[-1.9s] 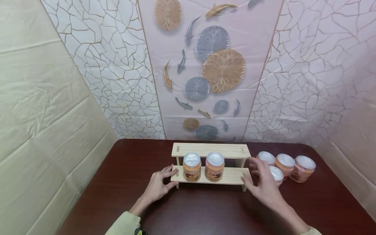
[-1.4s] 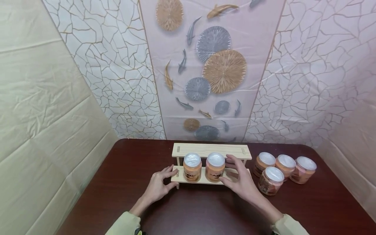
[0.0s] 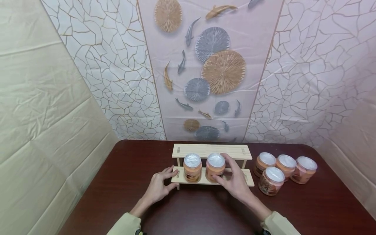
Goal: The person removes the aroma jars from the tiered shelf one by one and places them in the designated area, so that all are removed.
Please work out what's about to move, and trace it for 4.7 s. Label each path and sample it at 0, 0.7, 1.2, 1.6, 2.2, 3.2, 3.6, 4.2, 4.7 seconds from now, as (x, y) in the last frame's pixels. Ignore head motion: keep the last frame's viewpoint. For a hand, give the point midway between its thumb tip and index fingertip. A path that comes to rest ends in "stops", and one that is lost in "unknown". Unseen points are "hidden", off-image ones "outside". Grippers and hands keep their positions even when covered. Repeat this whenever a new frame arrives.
orange aroma jar with silver lid: (215, 167) (221, 164) (229, 163) (240, 160) (257, 162) (290, 161) (301, 165) (303, 172) (301, 179)
right hand: (220, 165) (226, 162) (234, 160) (247, 158) (263, 159) (297, 159) (307, 162) (310, 169) (307, 175)

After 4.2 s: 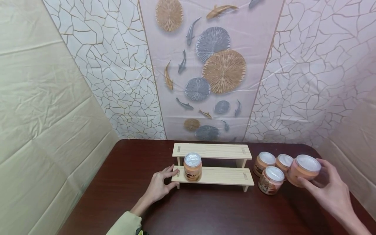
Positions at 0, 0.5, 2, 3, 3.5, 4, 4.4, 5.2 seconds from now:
orange aroma jar with silver lid: (303, 171) (301, 178) (292, 183) stops
right hand: (310, 168) (307, 175) (298, 180) (302, 170) (251, 165) (213, 169) (204, 167) (197, 165)

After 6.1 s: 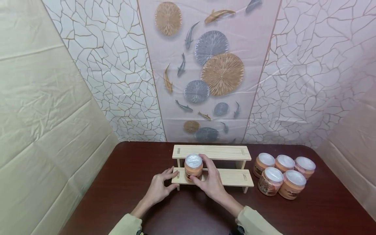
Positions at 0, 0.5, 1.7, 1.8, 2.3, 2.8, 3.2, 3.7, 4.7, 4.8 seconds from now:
orange aroma jar with silver lid: (193, 168) (201, 164) (236, 158) (240, 158) (257, 158) (275, 157) (293, 159) (310, 165) (326, 176) (326, 178)
right hand: (198, 165) (205, 161) (241, 156) (245, 155) (262, 154) (280, 155) (300, 158) (317, 162) (332, 173) (332, 175)

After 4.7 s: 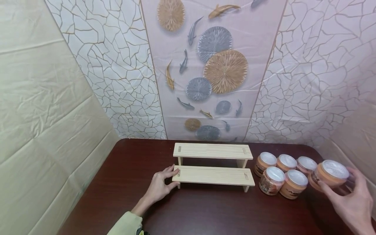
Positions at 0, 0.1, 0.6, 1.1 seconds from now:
orange aroma jar with silver lid: (328, 177) (328, 178) (321, 182) (318, 185)
right hand: (335, 174) (334, 176) (328, 181) (324, 184)

